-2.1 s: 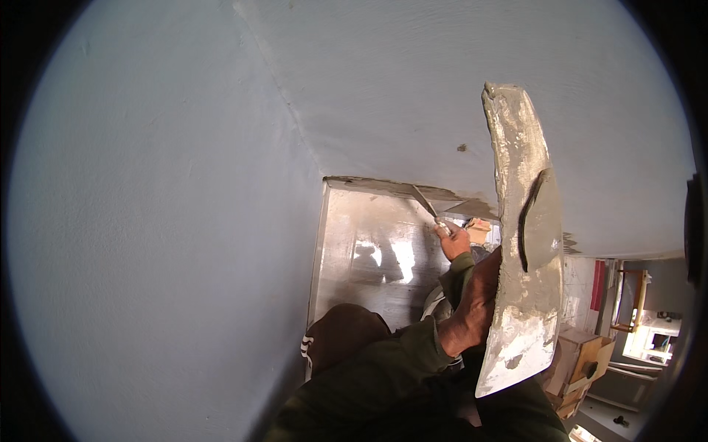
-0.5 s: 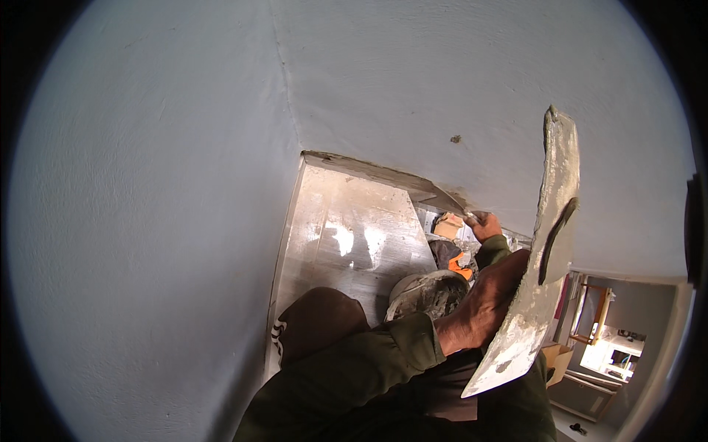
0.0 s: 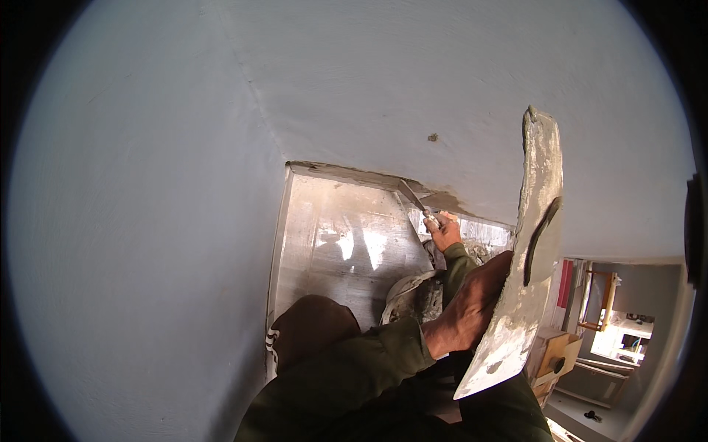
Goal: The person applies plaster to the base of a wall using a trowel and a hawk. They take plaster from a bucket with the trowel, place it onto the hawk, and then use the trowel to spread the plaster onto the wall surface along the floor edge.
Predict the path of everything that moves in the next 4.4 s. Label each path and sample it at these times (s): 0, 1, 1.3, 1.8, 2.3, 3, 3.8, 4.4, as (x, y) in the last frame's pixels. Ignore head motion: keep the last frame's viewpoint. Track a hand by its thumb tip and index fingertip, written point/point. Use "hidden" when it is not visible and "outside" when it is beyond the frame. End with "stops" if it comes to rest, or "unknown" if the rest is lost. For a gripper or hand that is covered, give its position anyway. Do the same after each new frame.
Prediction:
small pointed trowel: (418, 203) (438, 215) (444, 207) (465, 210) (442, 202) (445, 196) (455, 207) (428, 206)
right hand: (428, 223)/(430, 215) (448, 229)/(453, 223) (454, 220)/(464, 216) (464, 223)/(471, 216) (449, 216)/(466, 218) (463, 206)/(472, 206) (459, 227)/(469, 227) (436, 220)/(447, 220)

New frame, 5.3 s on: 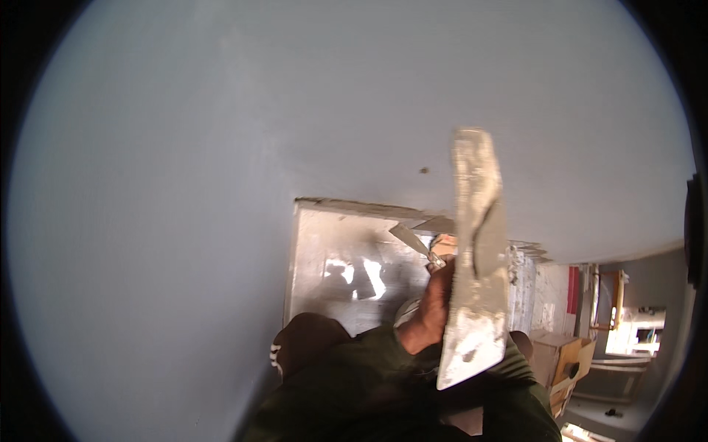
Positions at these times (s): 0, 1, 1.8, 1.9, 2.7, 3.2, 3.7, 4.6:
large rectangular metal plastering hawk: (479, 256) (458, 257) (495, 279) (505, 282) (524, 278) (514, 286) (459, 221) (483, 239)
small pointed trowel: (416, 243) (482, 270) (503, 245) (470, 238) (332, 216) (371, 220) (471, 297) (453, 323)
left hand: (456, 280)/(482, 264) (432, 269)/(454, 251) (472, 289)/(479, 270) (484, 291)/(490, 271) (488, 297)/(498, 269) (486, 295)/(497, 271) (453, 264)/(456, 245) (458, 270)/(476, 246)
right hand: (437, 266)/(444, 263) (493, 306)/(506, 287) (493, 283)/(496, 274) (468, 281)/(473, 271) (345, 232)/(350, 228) (386, 237)/(392, 234) (493, 311)/(499, 301) (452, 342)/(454, 335)

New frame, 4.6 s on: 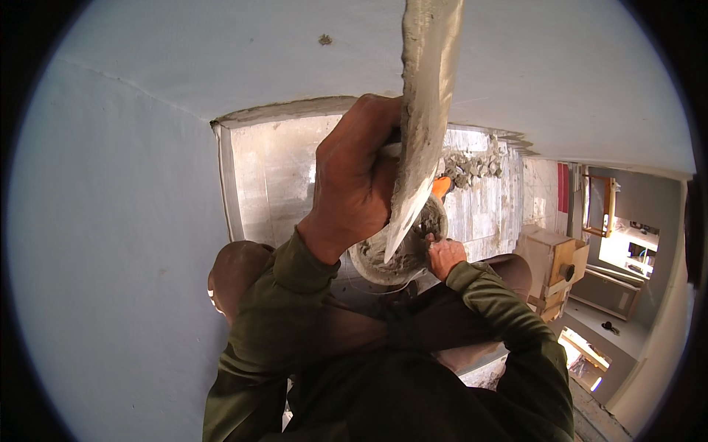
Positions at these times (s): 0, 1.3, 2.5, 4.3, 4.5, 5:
large rectangular metal plastering hawk: (425, 110) (433, 112) (414, 110) (419, 190) (421, 188) (416, 183)
small pointed trowel: (428, 227) (409, 255) (397, 255) (469, 211) (490, 223) (472, 234)
left hand: (393, 164)/(414, 122) (395, 161)/(416, 121) (395, 145)/(415, 117) (395, 191)/(411, 177) (392, 190)/(413, 177) (387, 188)/(398, 159)
right hand: (429, 251)/(432, 241) (406, 269)/(417, 257) (401, 269)/(407, 267) (499, 249)/(514, 232) (515, 259)/(528, 244) (487, 261)/(486, 241)

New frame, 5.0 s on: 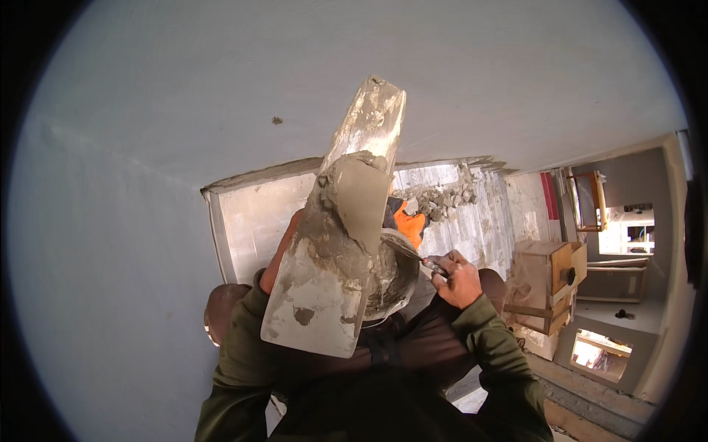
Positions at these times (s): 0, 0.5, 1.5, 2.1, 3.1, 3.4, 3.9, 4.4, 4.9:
large rectangular metal plastering hawk: (340, 221) (335, 216) (326, 214) (331, 225) (334, 217) (296, 226) (241, 274) (254, 254) (260, 248)
small pointed trowel: (418, 256) (402, 247) (398, 265) (462, 214) (437, 224) (424, 190) (350, 186) (320, 208) (283, 206)
left hand: (314, 227)/(326, 205) (307, 232)/(313, 205) (294, 223)/(311, 200) (306, 221)/(333, 206) (301, 217)/(333, 210) (314, 273)/(309, 224) (280, 289)/(265, 263) (281, 257)/(267, 242) (285, 241)/(271, 233)
right hand: (437, 277)/(433, 260) (415, 266)/(413, 250) (413, 266)/(412, 263) (468, 267)/(455, 255) (454, 257)/(459, 239) (433, 234)/(433, 218) (397, 224)/(396, 212) (379, 227)/(380, 216) (329, 210)/(326, 203)

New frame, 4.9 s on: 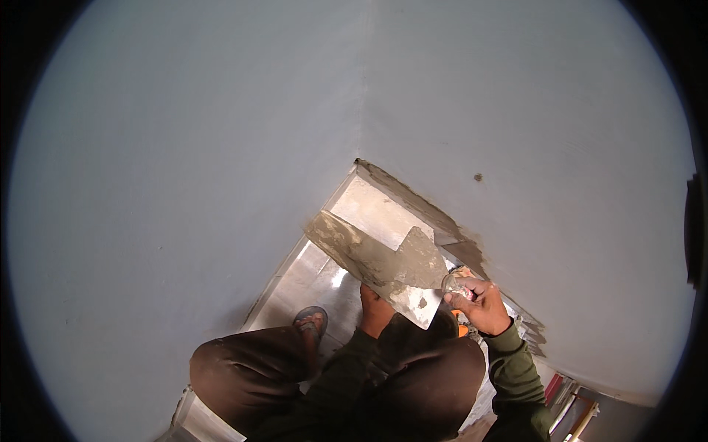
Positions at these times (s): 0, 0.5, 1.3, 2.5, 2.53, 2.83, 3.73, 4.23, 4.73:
large rectangular metal plastering hawk: (374, 266) (363, 270) (366, 279) (366, 278) (367, 278) (365, 275) (361, 268) (363, 268) (366, 272)
small pointed trowel: (424, 263) (399, 262) (387, 195) (384, 177) (388, 178) (407, 212) (399, 269) (399, 266) (412, 256)
left hand: (396, 280)/(391, 265) (392, 280)/(384, 265) (386, 288)/(383, 280) (383, 288)/(382, 279) (383, 288)/(382, 278) (381, 287)/(381, 277) (389, 281)/(385, 270) (388, 280)/(384, 269) (383, 282)/(383, 273)
right hand: (449, 298)/(449, 290) (430, 292)/(426, 289) (399, 214)/(407, 224) (397, 187)/(402, 198) (400, 189)/(404, 200) (430, 240)/(435, 239) (420, 302)/(422, 292) (417, 299)/(419, 291) (427, 290)/(427, 283)

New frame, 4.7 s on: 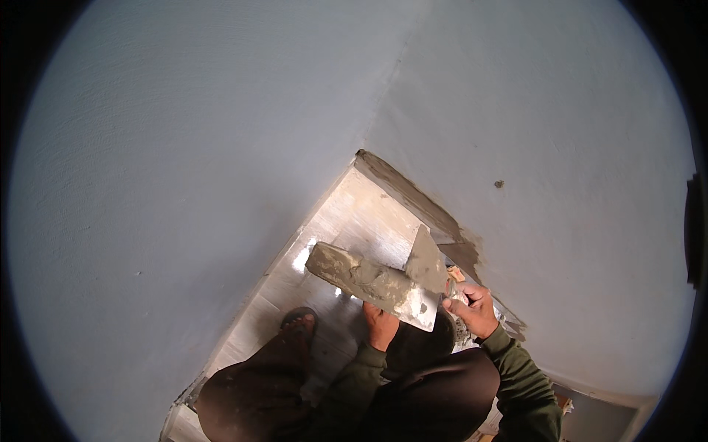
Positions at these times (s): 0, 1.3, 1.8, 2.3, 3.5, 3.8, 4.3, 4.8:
small pointed trowel: (428, 265) (372, 169) (388, 174) (424, 266) (415, 264) (410, 223) (372, 178) (373, 170)
right hand: (444, 302)/(443, 294) (380, 176)/(387, 187) (401, 182)/(405, 194) (456, 298)/(458, 289) (436, 304)/(432, 295) (430, 257)/(429, 264) (385, 194)/(389, 204) (386, 181)/(389, 192)

